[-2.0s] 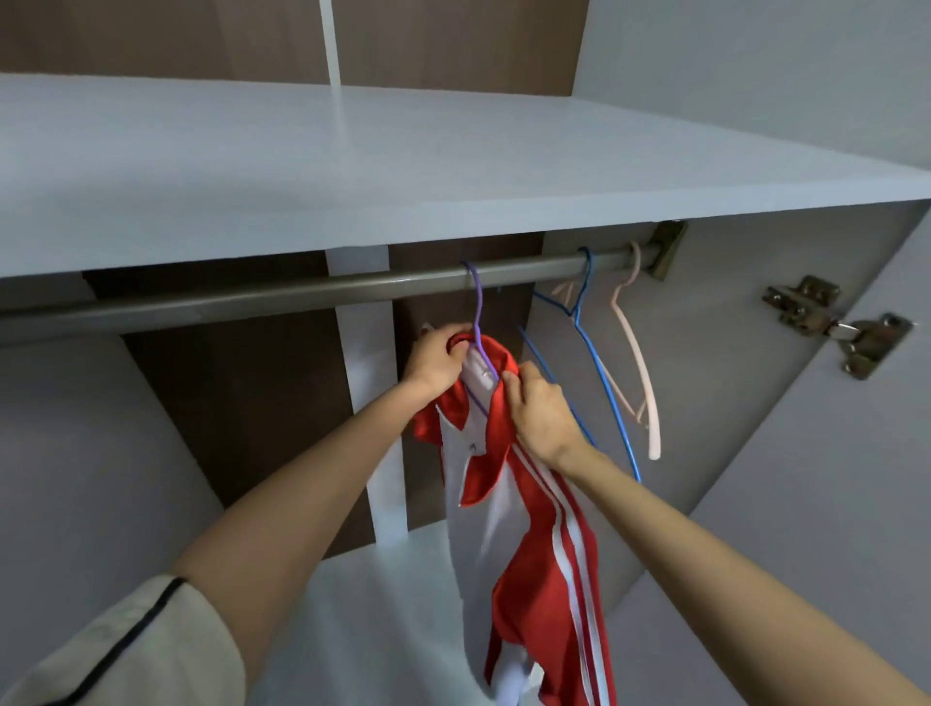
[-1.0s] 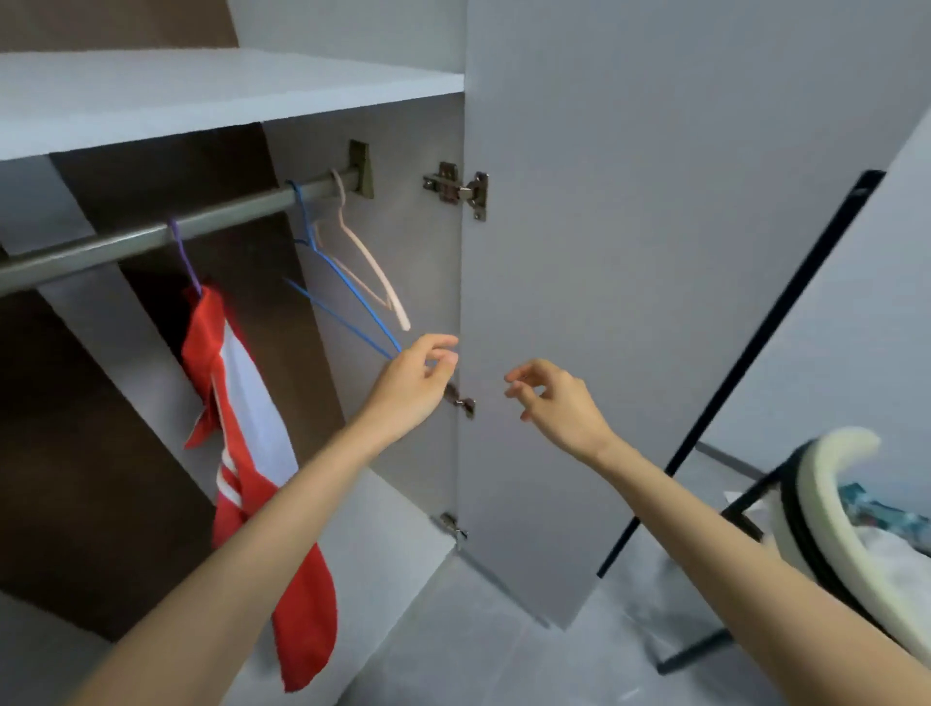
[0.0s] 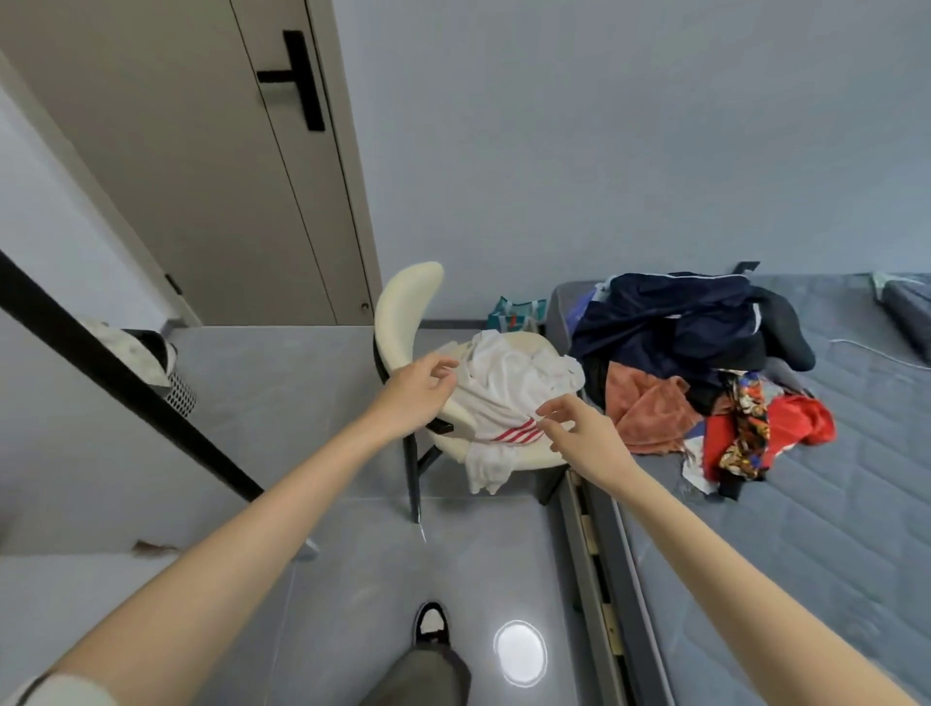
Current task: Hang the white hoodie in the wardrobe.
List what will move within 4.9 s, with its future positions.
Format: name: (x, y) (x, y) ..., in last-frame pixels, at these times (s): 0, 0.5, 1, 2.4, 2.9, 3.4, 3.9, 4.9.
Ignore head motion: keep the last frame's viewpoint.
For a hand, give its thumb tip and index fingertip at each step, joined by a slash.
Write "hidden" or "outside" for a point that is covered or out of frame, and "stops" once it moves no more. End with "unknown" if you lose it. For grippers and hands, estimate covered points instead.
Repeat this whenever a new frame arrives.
white hoodie with red stripes: (505, 396) (505, 396) (510, 381) (511, 357) (532, 315) (536, 314) (519, 283) (497, 291)
left hand: (452, 375)/(457, 362) (521, 349)/(520, 343) (499, 382)/(485, 380) (503, 283)/(504, 286) (526, 271)/(488, 231) (523, 216)/(525, 222) (481, 158)/(468, 154) (458, 160)/(470, 171)
right hand: (543, 420)/(538, 414) (598, 380)/(589, 378) (546, 385)/(543, 379) (525, 312)/(518, 294) (553, 208)/(550, 224) (560, 219)/(557, 212) (552, 183)/(566, 196) (539, 223)/(540, 188)

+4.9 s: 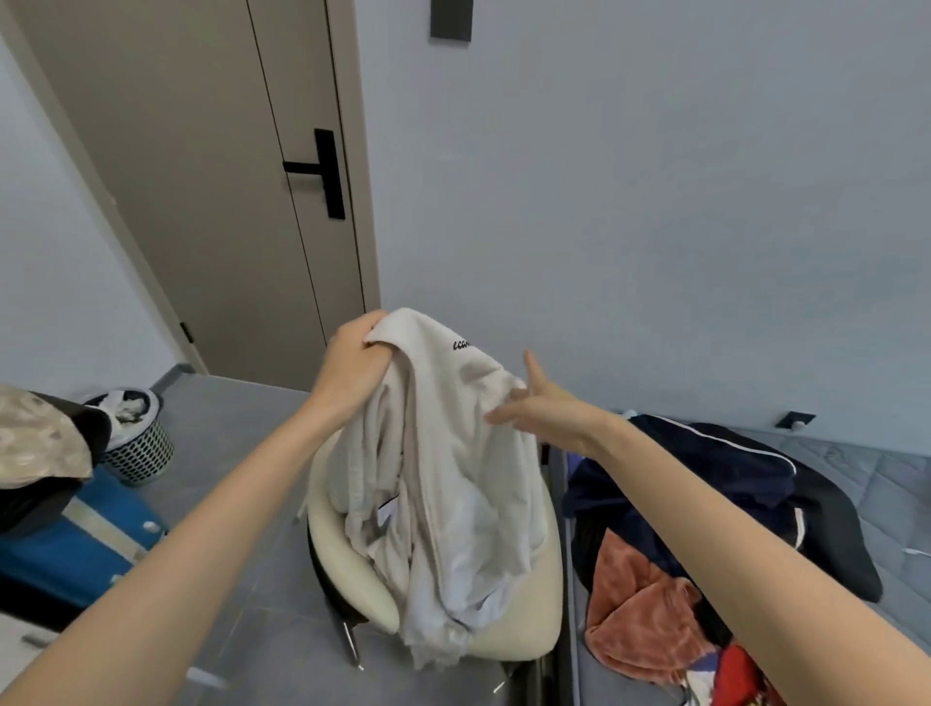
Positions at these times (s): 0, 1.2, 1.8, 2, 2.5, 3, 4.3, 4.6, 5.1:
white hoodie with red stripes: (436, 473) outside hidden hidden hidden hidden outside outside hidden
left hand: (385, 332)/(393, 351) (114, 597)/(144, 608) unknown
right hand: (484, 418)/(506, 359) outside unknown

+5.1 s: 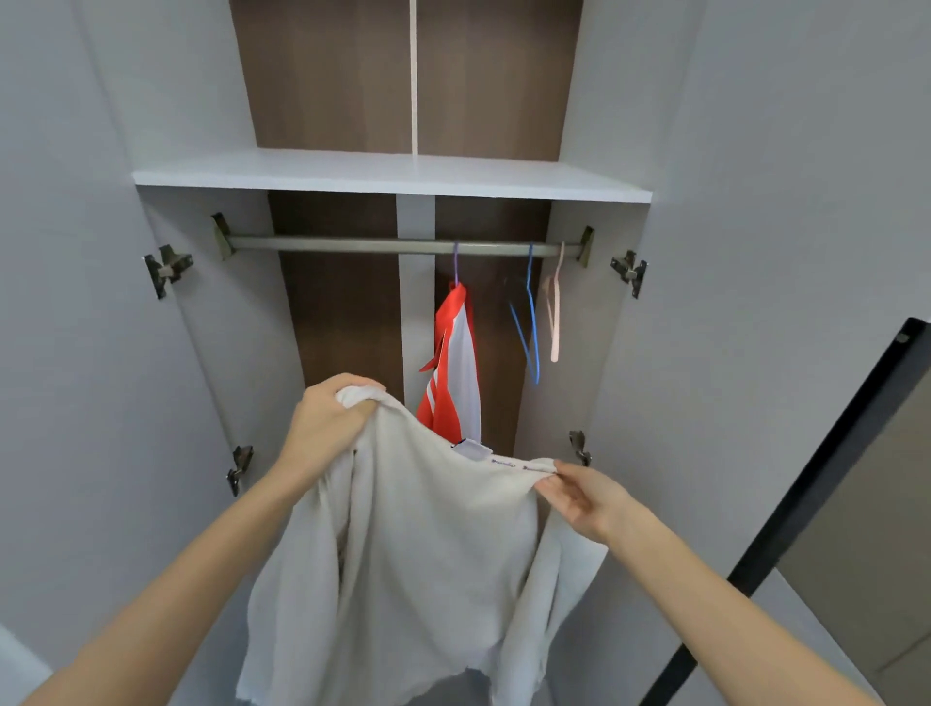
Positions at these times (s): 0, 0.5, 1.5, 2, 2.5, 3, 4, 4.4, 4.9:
white hoodie with red stripes: (415, 553) (444, 412) (434, 381) (402, 459) (397, 588) outside outside outside outside
blue hanger: (529, 323) (530, 322) (538, 349) (561, 424) (588, 612) outside (500, 618) (484, 572) (421, 563)
left hand: (367, 396)/(385, 390) (449, 316)/(459, 301) (434, 309)/(442, 298) (424, 354)/(422, 346) (441, 426)/(438, 422) (495, 638)/(519, 631) (354, 592)/(337, 545) (285, 528)/(254, 510) (135, 511)/(160, 500)
right hand: (547, 467)/(539, 465) (531, 317)/(532, 303) (534, 289)/(539, 288) (551, 358)/(550, 373) (590, 539)/(595, 557) outside outside outside/(431, 673) (437, 687)/(455, 692)

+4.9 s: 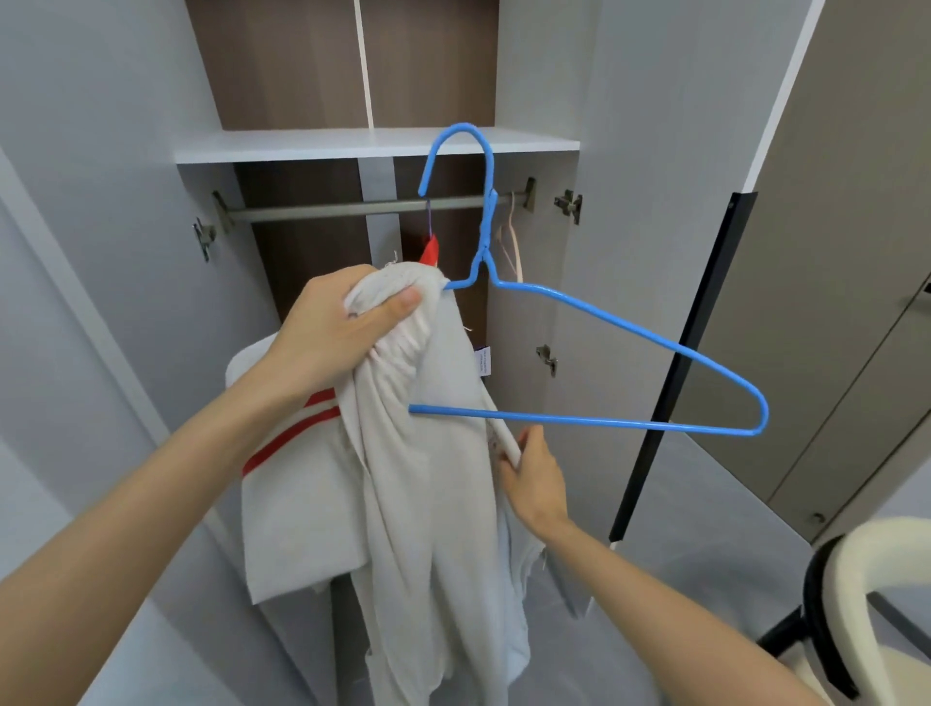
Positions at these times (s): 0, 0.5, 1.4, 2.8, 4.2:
white hoodie with red stripes: (407, 473) (438, 529) (459, 493) outside outside
blue hanger: (502, 349) (441, 420) (477, 380) outside outside
left hand: (409, 282)/(401, 291) (380, 375)/(346, 396) (438, 372)/(427, 394) (890, 606)/(833, 601) outside
right hand: (504, 458)/(517, 453) (600, 402)/(601, 419) (591, 318)/(595, 321) outside outside

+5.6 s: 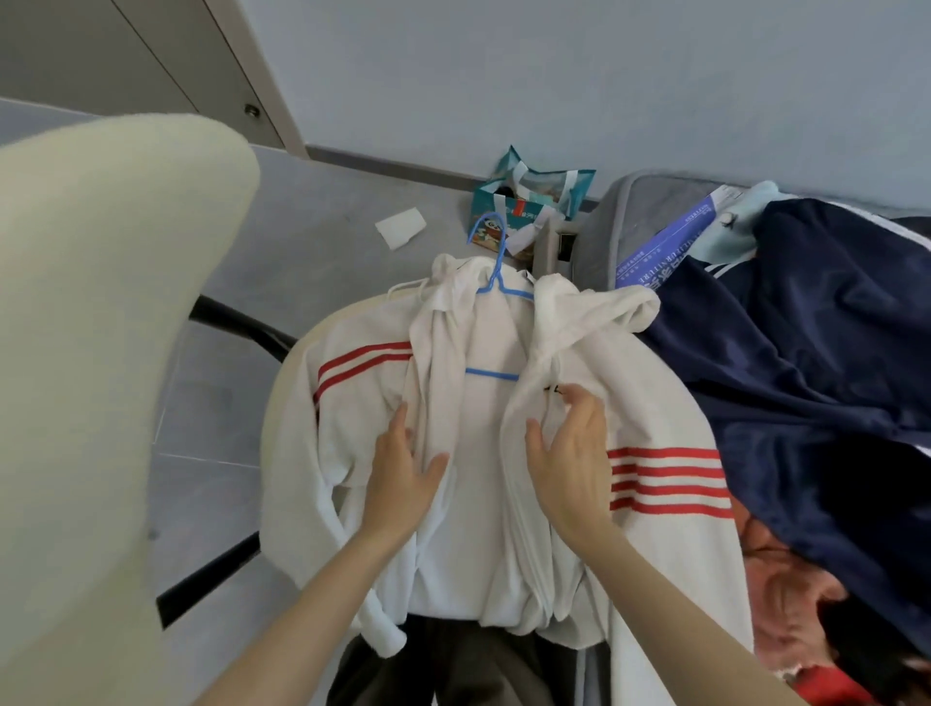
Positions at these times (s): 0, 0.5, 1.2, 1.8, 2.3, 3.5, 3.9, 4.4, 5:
white hoodie with red stripes: (495, 451) (487, 461) (487, 523) (488, 488) (487, 590) (495, 487) (500, 488) (498, 521) (474, 553)
left hand: (445, 453)/(405, 403) (413, 540)/(394, 523) (449, 445)/(427, 411) (449, 587)/(427, 577) (396, 466)/(391, 464) (462, 580)/(469, 581) (475, 499)/(481, 514) (436, 567)/(438, 561) (454, 645)/(458, 624)
right hand: (536, 423)/(559, 393) (522, 551)/(534, 548) (501, 480)/(500, 442) (518, 605)/(532, 614) (692, 596)/(719, 619) (593, 561)/(574, 539) (615, 569)/(607, 549) (528, 599)/(522, 591) (477, 660)/(469, 666)

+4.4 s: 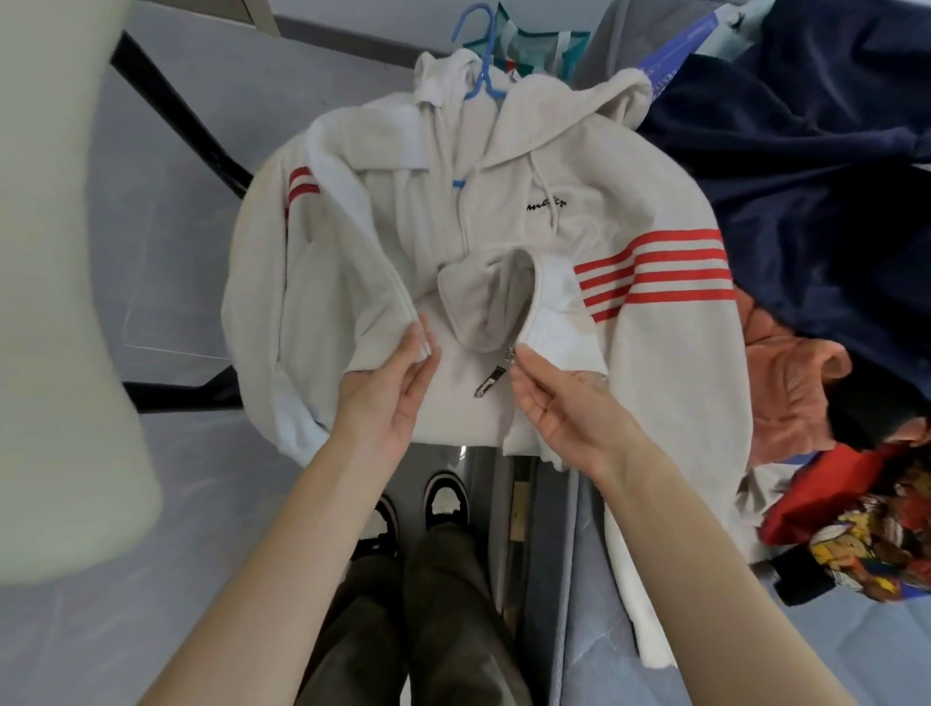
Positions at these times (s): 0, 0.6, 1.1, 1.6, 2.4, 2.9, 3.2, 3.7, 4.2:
white hoodie with red stripes: (487, 269) (461, 286) (461, 283) (460, 285) (461, 284) (457, 292) (459, 291) (455, 300) (451, 307)
left hand: (420, 326)/(423, 327) (439, 374)/(444, 393) (444, 382)/(433, 404) (441, 379)/(436, 395) (442, 409)/(428, 436) (441, 417)/(437, 428) (435, 431)/(414, 457) (426, 477)/(389, 510) (394, 493)/(380, 526)
right hand: (520, 349)/(513, 347) (465, 404)/(456, 407) (468, 403)/(461, 404) (463, 407)/(461, 415) (457, 409)/(463, 422) (443, 437)/(440, 460) (452, 435)/(450, 461) (451, 390)/(454, 415) (441, 367)/(445, 385)

